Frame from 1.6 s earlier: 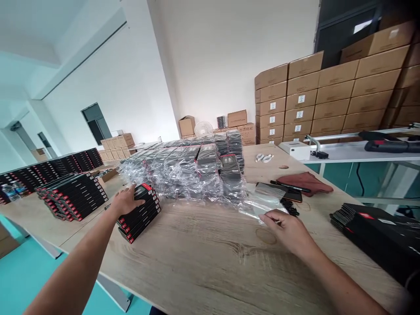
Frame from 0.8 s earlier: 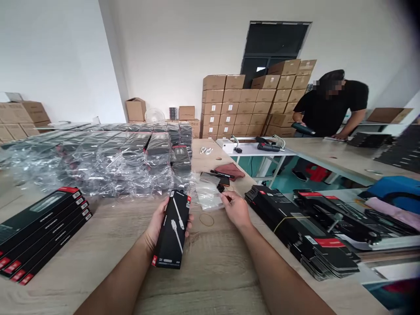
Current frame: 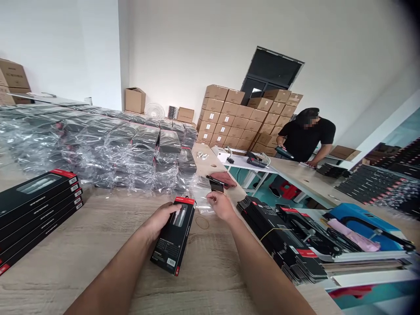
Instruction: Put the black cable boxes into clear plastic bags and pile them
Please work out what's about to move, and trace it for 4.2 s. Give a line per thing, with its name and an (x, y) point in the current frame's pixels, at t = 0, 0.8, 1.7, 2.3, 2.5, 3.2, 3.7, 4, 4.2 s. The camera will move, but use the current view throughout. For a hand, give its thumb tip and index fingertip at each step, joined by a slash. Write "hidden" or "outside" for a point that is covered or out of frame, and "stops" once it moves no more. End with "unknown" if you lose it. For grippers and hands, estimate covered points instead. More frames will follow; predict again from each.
black cable box: (174, 234) (180, 254) (193, 238) (190, 239) stops
left hand: (183, 205)/(183, 209) (197, 224)/(201, 212) (201, 207)/(201, 210) (198, 207)/(198, 208) (199, 208)/(196, 212) (193, 209)/(194, 212) (191, 204)/(192, 213) (192, 208)/(192, 213) (193, 210)/(193, 214)
right hand: (209, 200)/(206, 199) (213, 197)/(211, 199) (206, 204)/(205, 210) (203, 210)/(204, 214) (203, 211)/(203, 210) (200, 211)/(197, 203) (207, 208)/(202, 201) (203, 205)/(199, 207) (201, 205)/(196, 199)

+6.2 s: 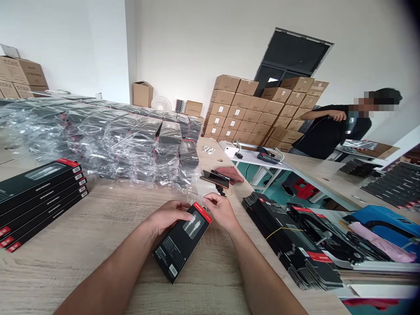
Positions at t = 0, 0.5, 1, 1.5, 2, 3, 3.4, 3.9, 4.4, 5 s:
black cable box: (183, 242) (184, 235) (187, 233) (189, 225) (191, 218) (195, 206) (194, 206) (214, 196) (219, 189) (189, 159)
clear plastic bag: (199, 196) (197, 192) (200, 193) (198, 185) (197, 183) (194, 212) (193, 214) (210, 207) (214, 199) (189, 171)
left hand: (194, 217)/(192, 207) (192, 211)/(193, 198) (190, 206)/(195, 200) (186, 200)/(190, 193) (188, 195)/(188, 188) (192, 212)/(190, 205) (191, 215)/(193, 209) (213, 229)/(208, 208) (220, 223)/(214, 221) (194, 155)/(195, 167)
right hand: (202, 198)/(203, 202) (202, 199)/(200, 203) (209, 201)/(208, 204) (207, 199)/(205, 202) (206, 194)/(206, 199) (197, 222)/(192, 212) (210, 203)/(207, 193) (234, 184)/(229, 187) (231, 187)/(225, 189) (219, 192)/(214, 197)

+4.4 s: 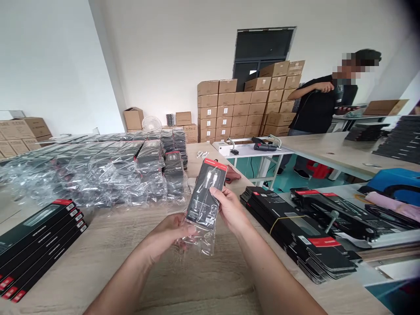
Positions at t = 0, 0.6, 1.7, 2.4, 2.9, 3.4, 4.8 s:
black cable box: (207, 193) (175, 171) (172, 158) stops
black cable box: (30, 225) (30, 225) (124, 251) (163, 253) (167, 250) (169, 255) (179, 257)
clear plastic bag: (204, 205) (178, 182) (172, 164) stops
clear plastic bag: hidden (190, 220) (196, 198) (217, 191) (211, 200) (202, 201) (199, 203)
left hand: (199, 228)/(199, 227) (171, 167)/(176, 178) (138, 211)/(150, 218) (167, 217)/(171, 227) (170, 220)/(173, 208) (174, 224)/(177, 214) (188, 226)/(196, 214)
right hand: (210, 189)/(208, 192) (200, 197)/(200, 203) (204, 194)/(206, 200) (230, 169)/(234, 173) (211, 185)/(213, 187) (206, 200)/(206, 205) (201, 210)/(204, 211)

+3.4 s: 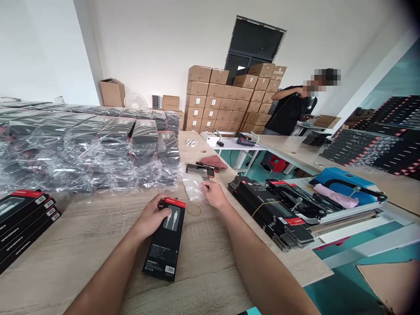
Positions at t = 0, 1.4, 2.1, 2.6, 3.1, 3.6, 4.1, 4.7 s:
black cable box: (166, 239) (184, 240) (171, 238) (178, 233) (179, 230) (176, 228) stops
clear plastic bag: (195, 187) (194, 189) (198, 187) (186, 190) (182, 188) stops
left hand: (172, 209)/(173, 199) (187, 211)/(193, 199) (178, 211)/(179, 193) (184, 198)/(184, 204) (182, 198)/(182, 195) (180, 196)/(179, 199) (179, 197)/(180, 197) (175, 200)/(176, 202)
right hand: (199, 186)/(199, 190) (196, 196)/(199, 196) (209, 179)/(211, 176) (188, 192)/(191, 188) (182, 202)/(183, 198) (190, 188)/(193, 187) (186, 191)/(190, 189) (192, 192)/(189, 187)

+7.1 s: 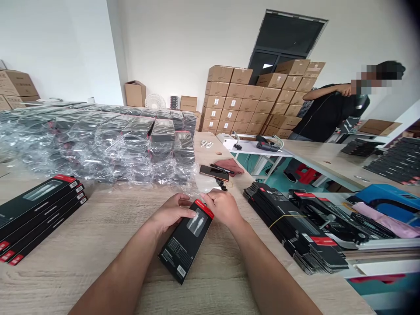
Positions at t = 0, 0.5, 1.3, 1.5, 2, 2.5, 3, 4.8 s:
black cable box: (187, 240) (187, 231) (185, 229) (185, 234) (184, 234) (185, 231) (189, 230) (200, 206)
clear plastic bag: (200, 192) (199, 188) (205, 187) (205, 190) (205, 192) (203, 188) (205, 188) (206, 182)
left hand: (197, 214)/(192, 199) (196, 205)/(193, 192) (195, 203)/(196, 194) (195, 207)/(196, 197) (194, 209)/(197, 199) (190, 209)/(193, 198) (192, 206)/(195, 196) (193, 202)/(193, 195)
right hand: (201, 194)/(209, 208) (203, 194)/(202, 201) (207, 194)/(211, 195) (208, 196)/(211, 197) (209, 199)/(209, 201) (210, 196)/(209, 196) (210, 195)/(213, 201) (210, 202)/(207, 194)

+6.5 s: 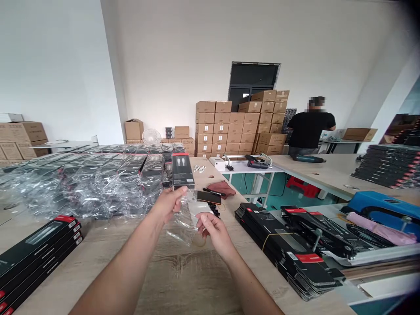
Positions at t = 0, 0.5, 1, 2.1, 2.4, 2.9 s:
black cable box: (182, 173) (172, 167) stops
black cable box: (31, 242) (31, 242) hidden (158, 266) (161, 254) (161, 252)
clear plastic bag: (182, 184) (172, 173) stops
clear plastic bag: (183, 229) (181, 231) (179, 225) (195, 211) (183, 216) (180, 217)
left hand: (187, 187)/(182, 194) (103, 220)/(95, 224) unknown
right hand: (201, 216)/(196, 220) (195, 225)/(193, 228) (184, 231)/(183, 233) (203, 205)/(204, 203) (190, 220)/(189, 219) (186, 225)/(186, 226)

